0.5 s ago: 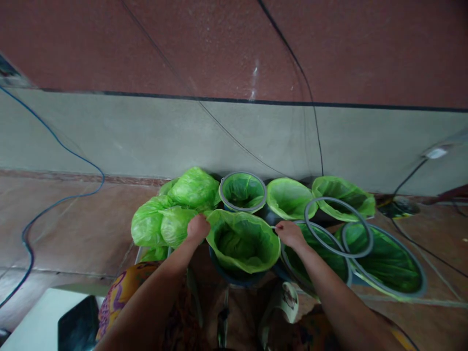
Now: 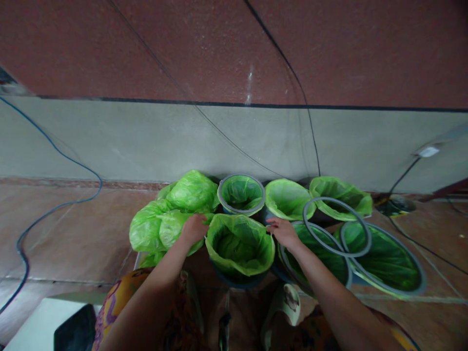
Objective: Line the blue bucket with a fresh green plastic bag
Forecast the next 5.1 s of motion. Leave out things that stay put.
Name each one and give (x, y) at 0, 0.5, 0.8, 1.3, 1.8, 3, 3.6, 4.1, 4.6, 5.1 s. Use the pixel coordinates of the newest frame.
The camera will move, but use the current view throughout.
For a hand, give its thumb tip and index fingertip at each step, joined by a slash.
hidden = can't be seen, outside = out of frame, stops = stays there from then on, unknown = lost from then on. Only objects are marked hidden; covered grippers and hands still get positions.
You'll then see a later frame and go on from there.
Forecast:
green plastic bag with white drawstring: (240, 246) (238, 252) (240, 253) (239, 257) (238, 259) (238, 257) stops
left hand: (207, 227)/(209, 223) (242, 213)/(247, 202) (238, 213)/(242, 202) (240, 222)/(245, 229) (253, 232)/(254, 243) (246, 229)/(246, 231) (239, 222)/(240, 232) (252, 230)/(250, 237) (247, 226)/(246, 230) (247, 234)/(245, 231)
right hand: (267, 227)/(265, 222) (246, 224)/(244, 207) (243, 215)/(244, 222) (252, 216)/(247, 206) (247, 227)/(247, 217) (249, 225)/(246, 227) (258, 233)/(258, 240) (259, 210)/(249, 220) (253, 228)/(250, 232) (251, 234)/(248, 236)

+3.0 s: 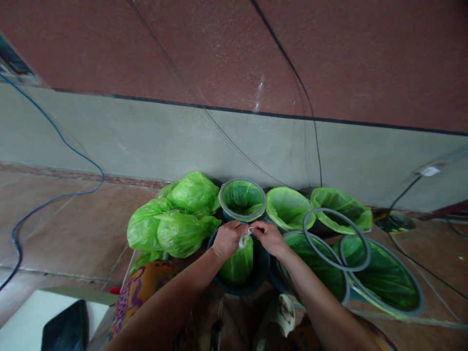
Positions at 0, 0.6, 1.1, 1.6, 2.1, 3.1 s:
left hand: (247, 234)/(246, 236) (240, 226)/(240, 237) (252, 236)/(250, 242) (247, 232)/(246, 235) (248, 239)/(245, 236) (246, 231)/(246, 224)
right hand: (250, 230)/(247, 233) (258, 239)/(257, 246) (261, 216)/(250, 226) (253, 234)/(250, 238) (251, 240)/(248, 241) (247, 232)/(244, 238)

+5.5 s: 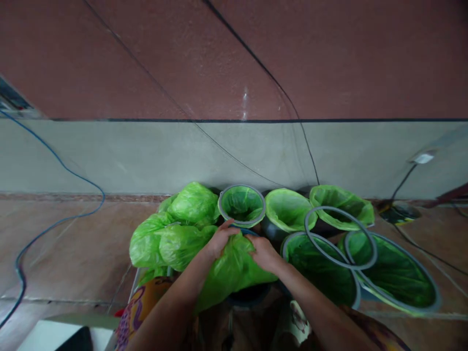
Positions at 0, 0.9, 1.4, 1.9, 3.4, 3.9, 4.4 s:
green plastic bag with white drawstring: (233, 267) (173, 196) (171, 215) stops
fresh green plastic bag: (151, 275) (151, 275) (153, 278) (155, 280) (239, 295) (235, 269) (241, 265)
left hand: (238, 229)/(238, 220) (170, 212)/(157, 205) unknown
right hand: (248, 252)/(240, 242) (184, 196)/(186, 195) (181, 253)/(187, 249) (207, 262)/(211, 261) outside outside/(313, 330) outside

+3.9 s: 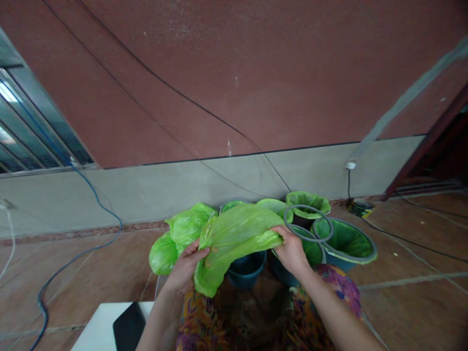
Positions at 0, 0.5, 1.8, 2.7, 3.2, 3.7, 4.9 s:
fresh green plastic bag: (235, 237) (239, 236) (253, 236) (286, 225) (279, 206) (258, 210) (287, 240)
left hand: (211, 250)/(210, 239) (181, 237)/(183, 234) (198, 231)/(196, 227) (214, 230)/(216, 228) (222, 219)/(226, 215) (270, 227)/(254, 196) (246, 236)/(251, 232)
right hand: (278, 242)/(268, 235) (294, 243)/(293, 236) (320, 213)/(315, 215) unknown

